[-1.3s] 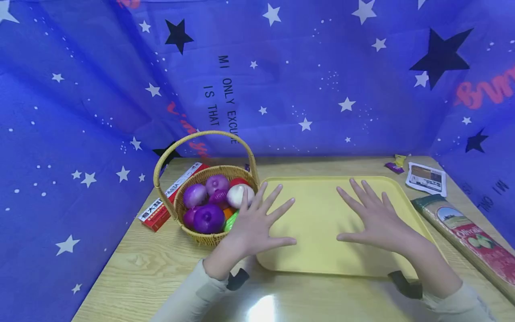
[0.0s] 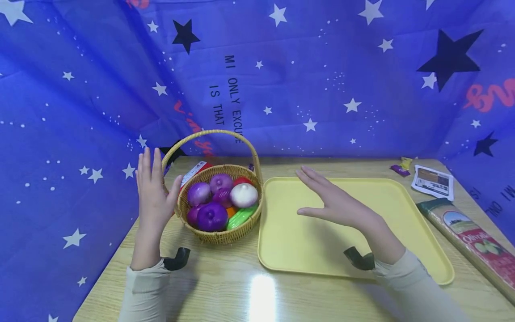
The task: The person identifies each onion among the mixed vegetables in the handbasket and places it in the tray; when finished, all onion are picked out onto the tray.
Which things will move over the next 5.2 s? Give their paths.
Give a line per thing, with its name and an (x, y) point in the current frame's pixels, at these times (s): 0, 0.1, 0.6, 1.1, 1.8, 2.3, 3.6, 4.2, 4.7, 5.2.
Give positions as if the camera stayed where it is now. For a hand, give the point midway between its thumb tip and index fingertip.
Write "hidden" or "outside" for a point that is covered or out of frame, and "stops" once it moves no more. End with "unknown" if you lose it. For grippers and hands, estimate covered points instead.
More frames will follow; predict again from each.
white onion: (244, 195) (244, 195) (244, 195) (242, 196) (241, 197) (242, 197) (275, 173) (280, 179) (284, 184) (285, 187)
left hand: (183, 163) (180, 165) (176, 167) (176, 171) (180, 177) stops
right hand: (304, 190) (294, 187) (255, 179) (247, 189) (248, 195) (248, 195) (283, 173) (288, 178) (291, 182) (293, 186)

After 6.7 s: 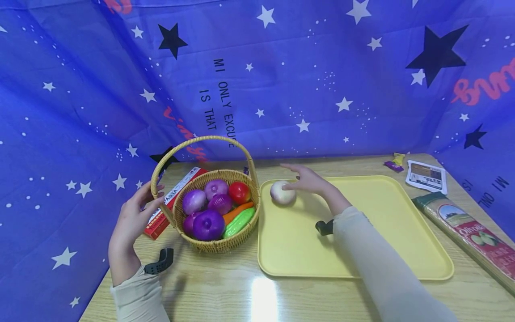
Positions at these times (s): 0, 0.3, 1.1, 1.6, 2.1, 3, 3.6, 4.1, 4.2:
right hand: (289, 175) (287, 172) (273, 164) (253, 168) (231, 185) (215, 221) stops

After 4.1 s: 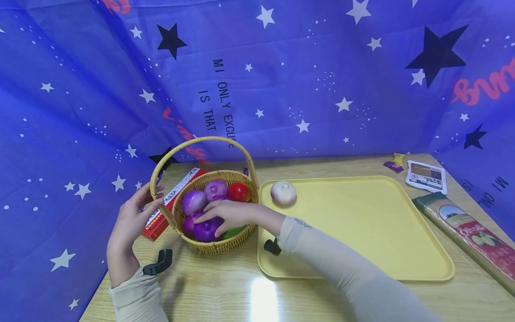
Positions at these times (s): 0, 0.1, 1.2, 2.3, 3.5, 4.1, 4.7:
dark purple onion: (208, 226) (208, 226) (230, 203) (267, 181) (314, 170) (327, 178) (330, 188)
right hand: (215, 227) (215, 225) (237, 202) (275, 180) (319, 166) (331, 174) (333, 183)

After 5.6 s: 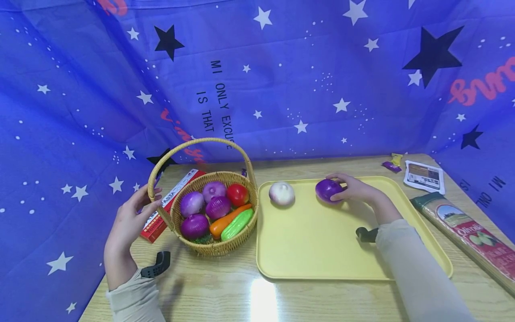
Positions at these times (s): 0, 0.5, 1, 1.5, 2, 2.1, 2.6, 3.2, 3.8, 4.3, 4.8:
right hand: (335, 187) (335, 185) (339, 182) (342, 176) (340, 167) (337, 166) (315, 162) (289, 166) (261, 177) (239, 181) (225, 181)

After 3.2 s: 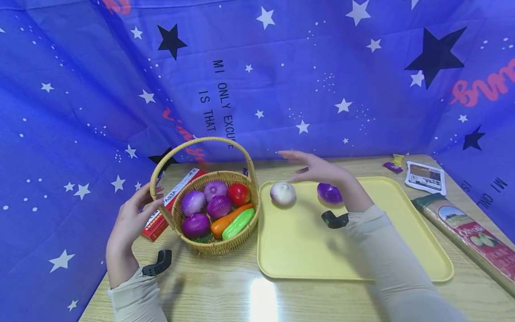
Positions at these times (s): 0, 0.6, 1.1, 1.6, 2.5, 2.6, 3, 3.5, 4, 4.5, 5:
right hand: (291, 166) (263, 176) (240, 180) (227, 180) (221, 182) (220, 185) (219, 190) (223, 197) (222, 199) (225, 204) (223, 206)

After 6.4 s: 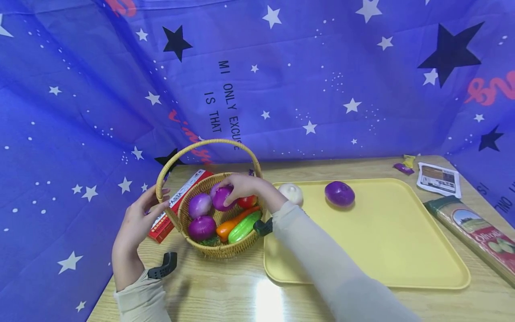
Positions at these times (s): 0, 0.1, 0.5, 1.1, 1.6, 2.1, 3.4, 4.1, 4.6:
magenta onion: (224, 199) (225, 199) (225, 196) (230, 193) (238, 191) (259, 185) (369, 172) (390, 180) (390, 183)
right hand: (231, 195) (231, 195) (231, 194) (236, 193) (245, 189) (265, 184) (373, 171) (395, 178) (396, 179)

